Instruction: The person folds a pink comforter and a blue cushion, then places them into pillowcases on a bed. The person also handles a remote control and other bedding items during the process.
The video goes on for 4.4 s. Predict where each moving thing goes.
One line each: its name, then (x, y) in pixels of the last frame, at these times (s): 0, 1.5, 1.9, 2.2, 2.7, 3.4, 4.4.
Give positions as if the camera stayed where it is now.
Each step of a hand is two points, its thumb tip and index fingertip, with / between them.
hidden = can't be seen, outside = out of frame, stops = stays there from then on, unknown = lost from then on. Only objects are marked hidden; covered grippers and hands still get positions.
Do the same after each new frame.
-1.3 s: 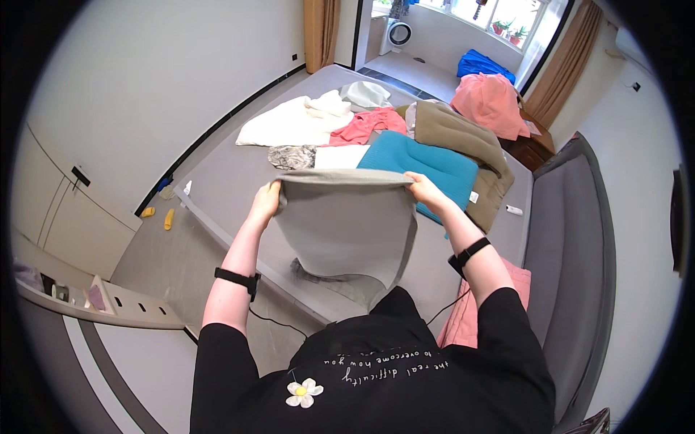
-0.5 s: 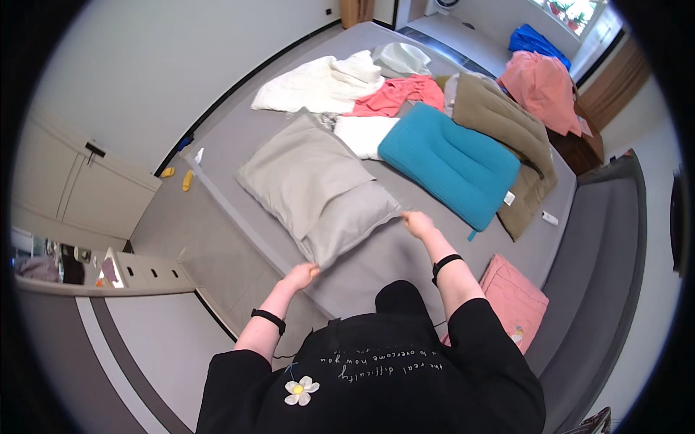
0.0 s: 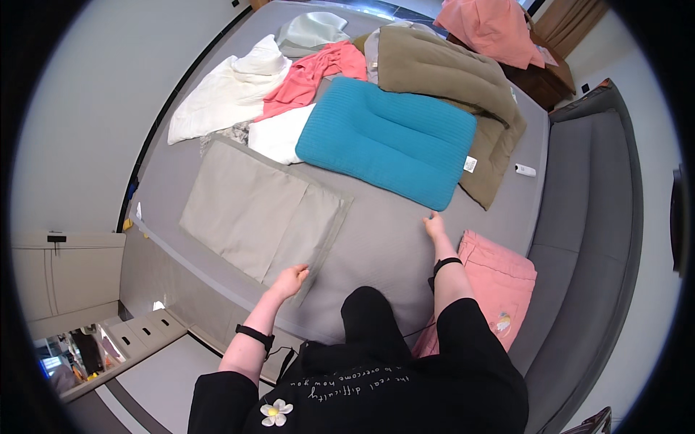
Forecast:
blue pillow: (388, 139) (340, 266) (335, 307) (329, 304) (331, 314) (326, 306) (319, 287)
left hand: (307, 272)/(306, 266) (292, 299)/(296, 292) (311, 315)/(315, 307) (310, 316)/(311, 307) (325, 329)/(316, 315) (286, 320)/(277, 310) (303, 303)/(300, 297)
right hand: (421, 218)/(431, 210) (397, 300)/(387, 302) (375, 344)/(367, 340) (365, 346)/(359, 345) (361, 368)/(358, 375) (380, 312)/(380, 311) (358, 275)/(384, 265)

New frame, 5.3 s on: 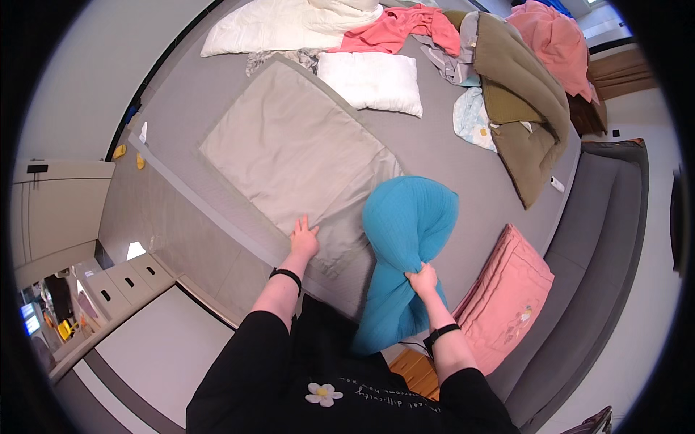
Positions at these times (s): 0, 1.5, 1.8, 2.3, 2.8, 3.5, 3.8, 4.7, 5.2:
gray and white pillowcase: (299, 157) (272, 186) (269, 151) (316, 135) (357, 204) stops
blue pillow: (404, 255) (367, 267) (345, 282) (340, 288) (340, 293) (345, 277) (347, 276) (337, 268) (315, 266)
left hand: (314, 239)/(315, 229) (330, 255)/(330, 241) (293, 270)/(272, 245) (297, 292)/(290, 267) (312, 314)/(311, 288) (311, 329)/(297, 301) (303, 319)/(303, 293) (329, 318)/(317, 308) (280, 326)/(282, 307)
right hand: (406, 272)/(413, 264) (334, 231)/(338, 222) (323, 239)/(327, 221) (353, 218)/(356, 201) (357, 240)/(370, 229) (395, 297)/(409, 289) (399, 299)/(398, 294) (340, 294)/(334, 278) (399, 201)/(425, 179)

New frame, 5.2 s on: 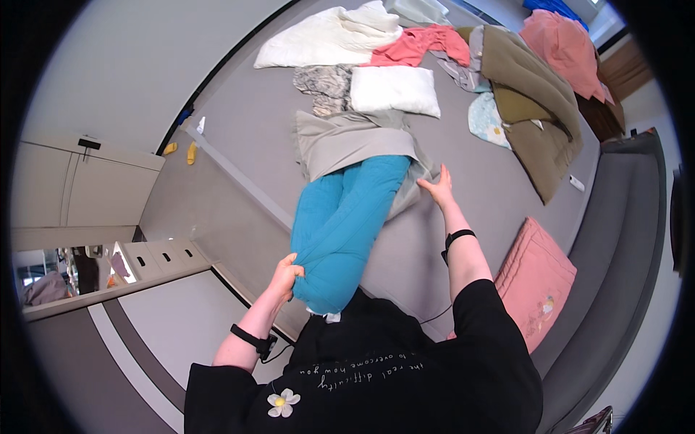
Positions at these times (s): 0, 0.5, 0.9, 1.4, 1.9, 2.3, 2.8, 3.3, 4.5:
gray and white pillowcase: (358, 139) (339, 142) (392, 164) (408, 172) (404, 166) (417, 176) (382, 174) (372, 188) (309, 203)
blue pillow: (342, 222) (334, 218) (375, 218) (418, 221) (433, 228) (448, 233) (395, 230) (420, 250) (349, 226)
left hand: (304, 273)/(308, 257) (322, 246)/(315, 242) (366, 204)/(356, 205) (424, 216)/(429, 221) (371, 212)/(351, 194) (409, 233)/(414, 219) (347, 209)/(336, 186) (372, 216)/(383, 210) (321, 266)/(314, 251)
right hand: (419, 182)/(442, 166) (367, 210)/(374, 223) (398, 251)/(416, 242) (419, 255)/(442, 225) (471, 239)/(481, 227) (467, 232)/(480, 224) (416, 236)/(436, 215) (450, 252)/(467, 235) (366, 202)/(370, 193)

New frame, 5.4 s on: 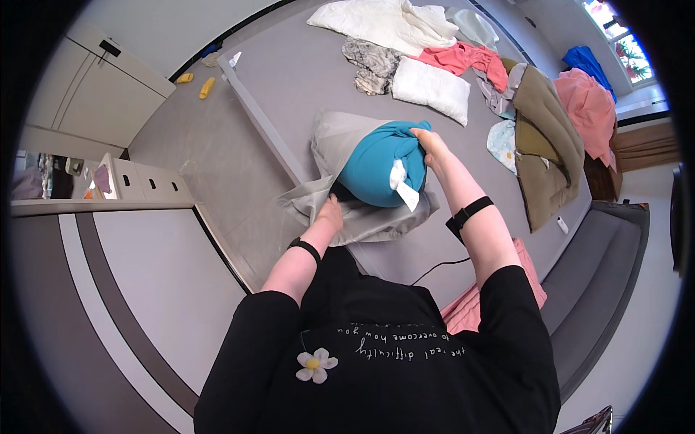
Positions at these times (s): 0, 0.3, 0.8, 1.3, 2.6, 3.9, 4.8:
gray and white pillowcase: (337, 152) (331, 151) (344, 145) (344, 190) (383, 185) (399, 210) (414, 212)
blue pillow: (380, 163) (373, 163) (351, 188) (340, 221) (425, 216) hidden hidden
left hand: (336, 217)/(335, 205) (334, 216)/(331, 213) (347, 251)/(343, 240) (350, 257)/(345, 250) (399, 233)/(396, 234) (382, 250)/(392, 254) (405, 227)/(414, 222)
right hand: (407, 128)/(406, 134) (396, 131)/(397, 136) (360, 161)/(366, 158) (343, 218)/(362, 198) (412, 248)/(420, 232) (424, 243)/(420, 245) (394, 266)/(399, 265)

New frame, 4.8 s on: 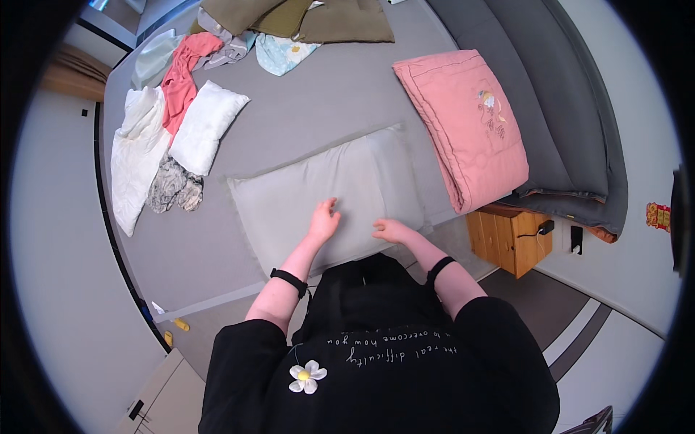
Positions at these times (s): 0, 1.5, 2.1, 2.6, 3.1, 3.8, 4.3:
gray and white pillowcase: (324, 197) (338, 185) (349, 152) (375, 141) (333, 156) (320, 144) (404, 176)
left hand: (337, 213)/(335, 199) (332, 194)/(313, 169) (278, 119)/(272, 114) (340, 236)/(335, 233) (317, 227)/(316, 229) (309, 235)/(304, 235) (330, 178)/(346, 171)
right hand: (374, 231)/(377, 220) (381, 202)/(389, 201) (412, 150)/(422, 155) (471, 160)/(479, 157) (400, 207)/(404, 204) (360, 193)/(362, 193) (429, 202)/(429, 178)

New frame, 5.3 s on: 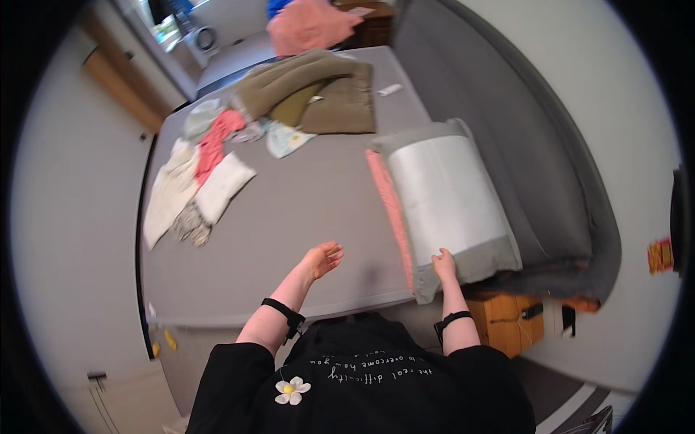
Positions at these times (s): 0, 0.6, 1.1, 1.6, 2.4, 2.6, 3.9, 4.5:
gray and white pillowcase: (447, 204) (426, 190) stops
left hand: (333, 243)/(336, 243) (229, 302)/(234, 296) (180, 360)/(182, 353) (150, 363)/(152, 359) (108, 332)/(110, 329) (103, 311)/(105, 308) (100, 198)/(103, 197) (116, 145)/(119, 144)
right hand: (432, 256)/(440, 248) (306, 278)/(308, 271) (222, 318)/(223, 312) (177, 306)/(179, 302) (148, 291)/(152, 289) (152, 290)/(156, 289) (131, 207)/(137, 205) (145, 151)/(150, 152)

